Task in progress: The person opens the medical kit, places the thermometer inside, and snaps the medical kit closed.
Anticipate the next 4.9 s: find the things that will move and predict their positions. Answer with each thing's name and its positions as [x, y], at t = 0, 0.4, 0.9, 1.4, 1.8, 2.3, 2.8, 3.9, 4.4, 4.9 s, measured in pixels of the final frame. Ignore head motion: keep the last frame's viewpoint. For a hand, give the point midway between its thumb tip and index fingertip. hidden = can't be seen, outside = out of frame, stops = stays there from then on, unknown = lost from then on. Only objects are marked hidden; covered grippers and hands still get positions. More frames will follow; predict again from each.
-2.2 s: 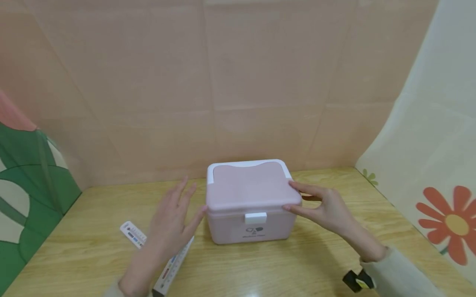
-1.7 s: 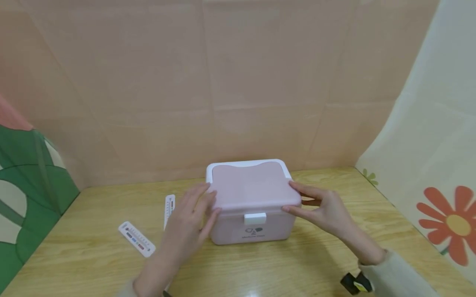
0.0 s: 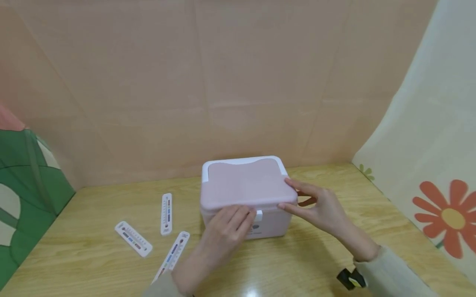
left hand: [260, 216] [257, 214] [257, 213] [261, 218] [260, 223] [259, 232] [259, 234] [249, 220] [234, 206] [228, 198]

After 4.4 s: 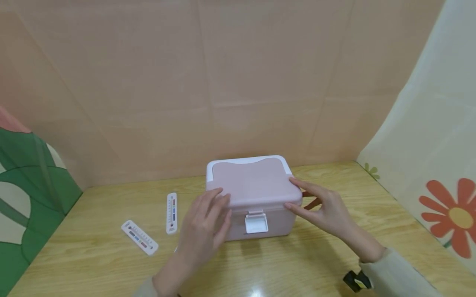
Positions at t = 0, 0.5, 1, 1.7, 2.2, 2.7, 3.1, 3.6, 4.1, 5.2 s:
left hand: [239, 205] [232, 198] [226, 197] [226, 199] [226, 199] [226, 198] [225, 195] [225, 186] [222, 176] [215, 155]
right hand: [299, 194] [300, 194] [299, 193] [301, 194] [303, 196] [303, 194] [304, 190] [306, 181] [305, 172] [305, 150]

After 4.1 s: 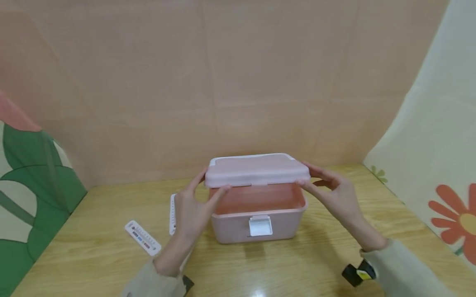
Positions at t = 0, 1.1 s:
left hand: [226, 177] [220, 156]
right hand: [310, 174] [311, 151]

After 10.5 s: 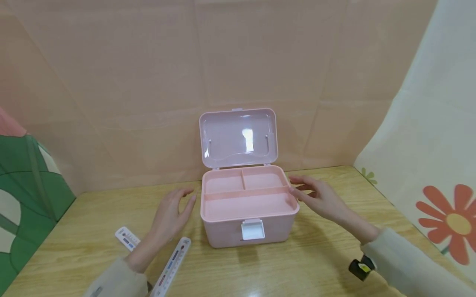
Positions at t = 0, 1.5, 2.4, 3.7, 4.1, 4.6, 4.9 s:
long white thermometer: [171, 268] [171, 268] [171, 268] [172, 265] [174, 264] [171, 260] [169, 257]
left hand: [203, 193] [192, 225] [186, 246] [181, 272] [178, 271] [176, 267] [175, 262]
right hand: [299, 186] [296, 198] stops

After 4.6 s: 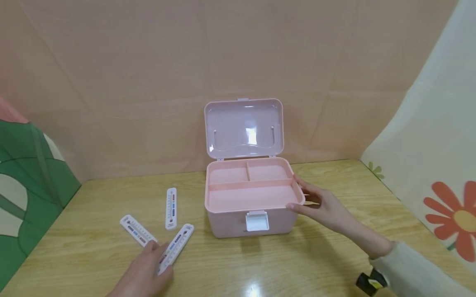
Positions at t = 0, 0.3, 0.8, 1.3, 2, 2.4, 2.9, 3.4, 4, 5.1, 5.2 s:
long white thermometer: [175, 250] [173, 247] [170, 242] [169, 235] [166, 226] [161, 219] [161, 209] [175, 200] [193, 194] [221, 193] [224, 194]
left hand: [180, 256] [179, 252] [179, 247] [175, 241] [169, 231] [165, 225] [164, 215] [178, 207] [196, 199] [224, 197] [227, 197]

